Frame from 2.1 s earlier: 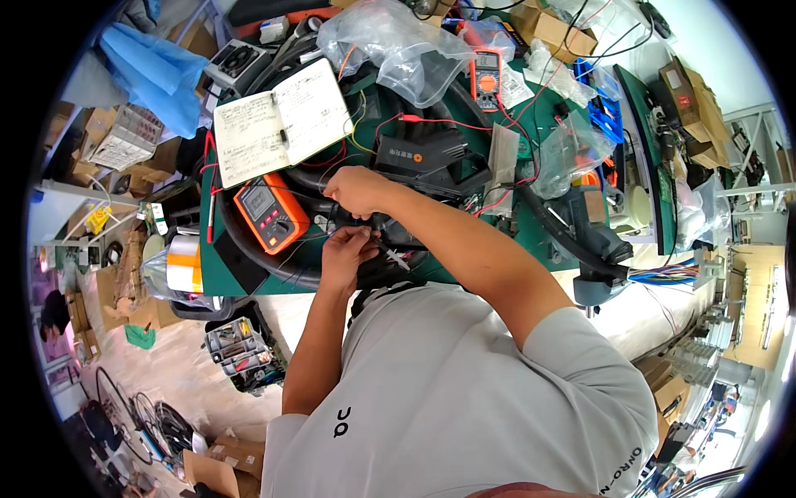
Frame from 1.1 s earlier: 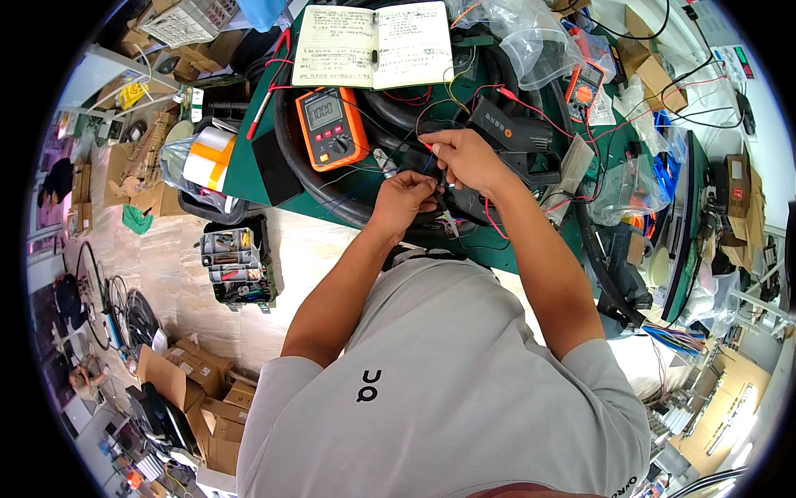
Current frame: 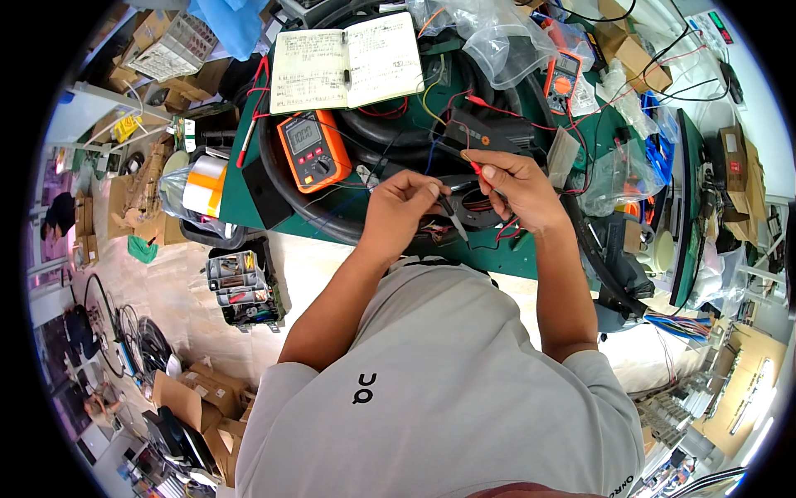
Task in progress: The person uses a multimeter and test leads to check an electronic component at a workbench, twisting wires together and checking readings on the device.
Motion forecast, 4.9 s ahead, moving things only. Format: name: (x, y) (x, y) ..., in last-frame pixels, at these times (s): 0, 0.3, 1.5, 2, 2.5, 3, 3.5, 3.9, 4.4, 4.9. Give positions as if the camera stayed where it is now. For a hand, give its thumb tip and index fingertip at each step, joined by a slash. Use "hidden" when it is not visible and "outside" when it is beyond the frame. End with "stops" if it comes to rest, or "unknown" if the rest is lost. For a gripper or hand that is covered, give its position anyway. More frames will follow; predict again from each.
red test probe: (480, 173) (475, 178) (512, 222) (517, 228) (512, 219) (520, 227) (507, 192) (495, 194) (497, 192) (514, 224)
black test probe with gray band: (451, 215) (441, 201) (508, 203) (511, 203) (498, 202) (505, 205) (499, 169) (486, 175) (487, 176) (497, 200)
thin blue wires: (430, 157) (420, 144) (407, 119) stops
thin yellow wires: (427, 95) (427, 95) (427, 95) (419, 110) (447, 133) (456, 145) (450, 149) (450, 143) (466, 167) (445, 146)
left hand: (435, 186)/(439, 187) (414, 168)/(419, 168) (365, 100)/(365, 90) (416, 96)/(423, 101) (439, 138)/(449, 135) (469, 160)/(475, 160) (476, 182)/(483, 174) (473, 190)/(486, 182) (468, 173)/(469, 153) (460, 156)/(468, 164)
right hand: (485, 169)/(468, 157) (479, 176)/(462, 163) (500, 220)/(497, 226) (503, 224)/(498, 228) (509, 221)/(497, 233) (509, 226)/(501, 224) (486, 191)/(486, 192) (483, 189)/(479, 202) (482, 190)/(479, 206) (496, 221)/(500, 242)

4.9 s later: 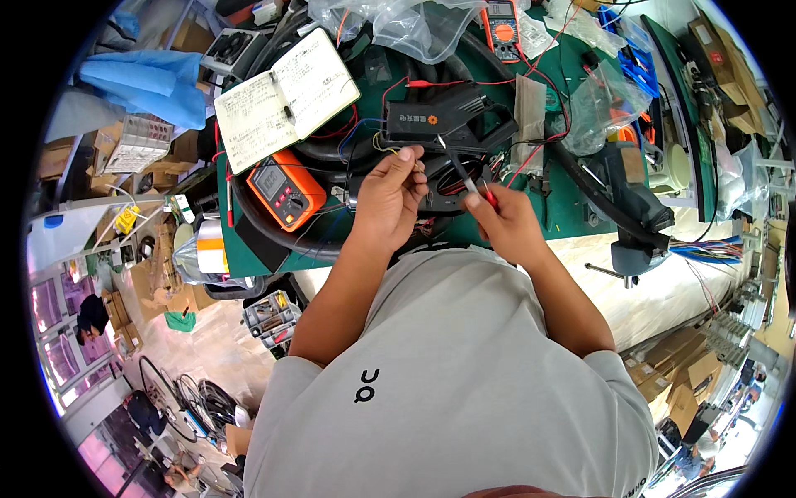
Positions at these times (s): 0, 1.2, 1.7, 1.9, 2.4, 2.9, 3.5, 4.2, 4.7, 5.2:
red test probe: (489, 195) (482, 219) (483, 218) (485, 217) (486, 216) (571, 168) (561, 137) stops
black test probe with gray band: (464, 177) (458, 201) (458, 201) (460, 200) (461, 200) (563, 152) (554, 141) stops
thin yellow wires: (386, 146) (385, 137) (385, 138) (387, 141) (386, 145) (363, 157) (385, 143) (402, 139) (402, 143) (398, 149)
green-handled wire stripper: (540, 190) (540, 190) (540, 190) (540, 190) (540, 190) (540, 190) (540, 190) (540, 190) (579, 188) (561, 213)
left hand: (405, 149)/(418, 153) (409, 135)/(417, 144) (413, 141)/(421, 141) (417, 147)/(426, 145) (417, 152)/(428, 152) (362, 193)/(343, 168) (379, 184)/(380, 170) (392, 164)/(393, 152) (391, 158)/(388, 156) (389, 162)/(385, 162)
right hand: (467, 199)/(480, 220) (462, 218)/(478, 237) (464, 219)/(471, 232) (464, 217)/(476, 235) (467, 215)/(475, 231) (562, 163)/(564, 176) (513, 228)/(522, 221) (524, 210)/(541, 204) (579, 196)/(580, 196) (561, 222)/(566, 219)

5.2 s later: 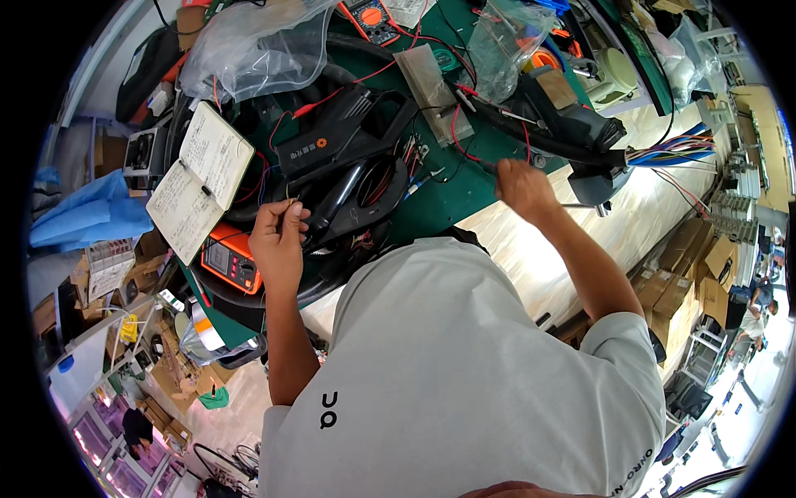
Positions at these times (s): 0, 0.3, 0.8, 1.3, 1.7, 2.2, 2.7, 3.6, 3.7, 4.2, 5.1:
thin yellow wires: (291, 194) (291, 195) (288, 194) (289, 184) (284, 188) (279, 196) (282, 196) (283, 189) (288, 201) (301, 193) (311, 183)
green-handled wire stripper: (495, 172) (493, 176) (506, 185) (330, 194) (326, 188) (309, 192) (311, 192) (360, 140) (401, 112) (361, 161) (341, 188)
left hand: (297, 205)/(295, 204) (300, 204)/(299, 205) (294, 203)/(296, 201) (295, 189)/(302, 188) (288, 194)/(294, 192) (281, 203)/(288, 198) (284, 202)/(292, 200) (284, 198)/(290, 206) (280, 209)/(286, 216) (297, 196)/(302, 180) (303, 186)/(311, 184)
right hand: (504, 179)/(507, 174) (497, 187)/(495, 169) (534, 199)/(503, 182) (372, 212)/(323, 172) (354, 212)/(323, 181) (347, 189)/(321, 166) (352, 191)/(326, 169) (382, 127)/(380, 118) (405, 97)/(403, 92) (386, 168)/(372, 143) (376, 193)/(362, 170)

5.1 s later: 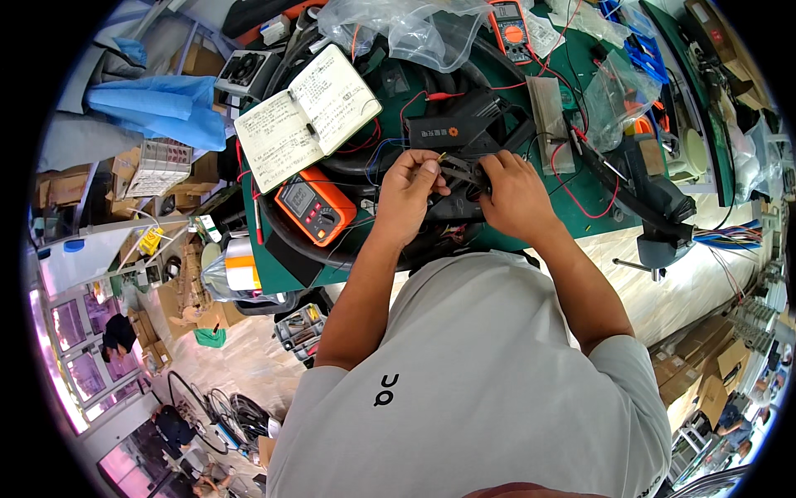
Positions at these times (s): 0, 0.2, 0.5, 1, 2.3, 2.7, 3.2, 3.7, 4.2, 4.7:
thin yellow wires: (440, 159) (437, 158) (436, 172) (440, 161) (422, 158) (432, 158) (430, 158) (431, 160) (430, 166) (434, 166)
left hand: (433, 159)/(439, 160) (428, 157)/(435, 163) (427, 156)/(434, 164) (435, 170)/(432, 161) (418, 153)/(425, 159) (425, 155)/(433, 164) (424, 158)/(431, 167) (424, 163)/(428, 162) (430, 172)/(430, 166) (432, 171)/(432, 167)
right hand: (492, 192)/(487, 167) (491, 190)/(487, 165) (489, 189)/(486, 167) (488, 193)/(487, 173) (491, 195)/(462, 160) (489, 190)/(478, 149) (483, 189)/(474, 163) (483, 192)/(474, 163) (479, 189)/(466, 159) (478, 187)/(466, 159)

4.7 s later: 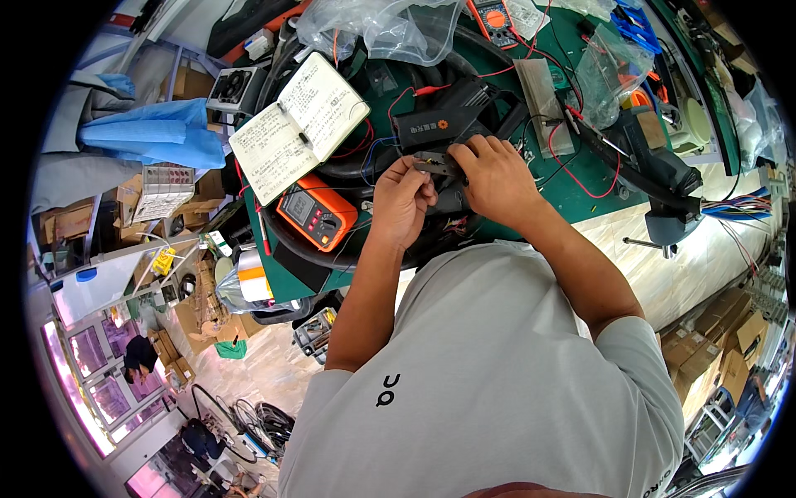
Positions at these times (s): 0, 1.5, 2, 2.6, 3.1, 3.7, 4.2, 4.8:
red test probe: (575, 112) (575, 112) (575, 112) (573, 108) (463, 163) (448, 190) (472, 201) (452, 187)
black test probe with gray band: (568, 117) (568, 117) (568, 117) (562, 105) (451, 147) (439, 176) (449, 185) (435, 185)
thin yellow wires: (425, 162) (403, 153) (389, 160) (388, 161) (405, 157) (399, 161) (392, 157) (398, 163)
green-handled wire stripper: (449, 167) (533, 221) (546, 193) (560, 199) stops
left hand: (424, 167)/(424, 163) (401, 159)/(403, 159) (387, 170)/(392, 161) (379, 168)/(386, 162) (399, 163)/(406, 160) (401, 168)/(404, 168) (404, 167)/(404, 173) (424, 174)/(422, 175)
right hand: (473, 178)/(458, 151) (542, 226)/(542, 214) (545, 197)/(557, 180) (573, 118)/(580, 115) (475, 166)/(467, 172) (460, 191)/(463, 202) (472, 202)/(479, 205) (470, 191)/(453, 170)

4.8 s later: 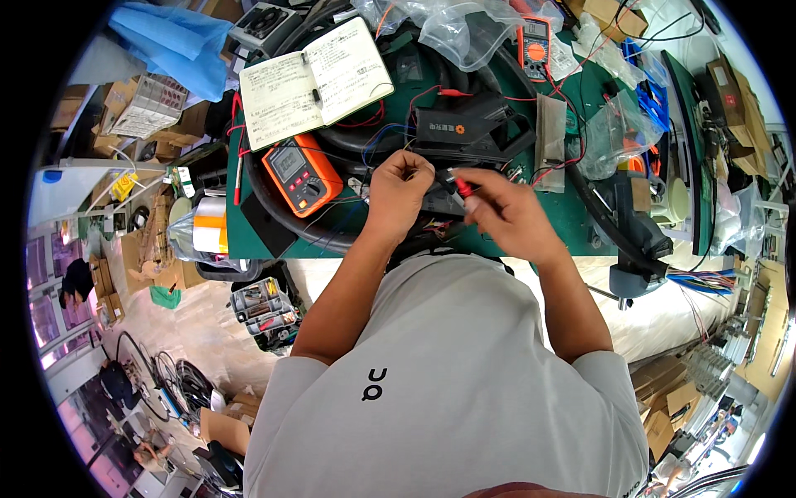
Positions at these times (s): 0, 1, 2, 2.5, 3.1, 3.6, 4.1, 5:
red test probe: (463, 188) (449, 189) (453, 185) (460, 197) (456, 197) (459, 193) (475, 192) (499, 190)
black test probe with gray band: (446, 181) (456, 178) hidden hidden hidden hidden hidden (491, 183)
thin yellow wires: (409, 149) (414, 150) (409, 147) (411, 154) (411, 157) (412, 153) (413, 153) (390, 155)
left hand: (431, 168)/(428, 169) (437, 178)/(438, 173) (435, 178)/(436, 174) (444, 188)/(443, 184) (445, 188)/(443, 187) (448, 184)/(444, 186) (449, 185)/(444, 187) (353, 137)/(374, 143)
right hand: (474, 197)/(464, 173) (459, 199)/(440, 162) (457, 195)/(435, 168) (467, 205)/(448, 183) (467, 207)/(449, 184) (470, 203)/(452, 179) unknown

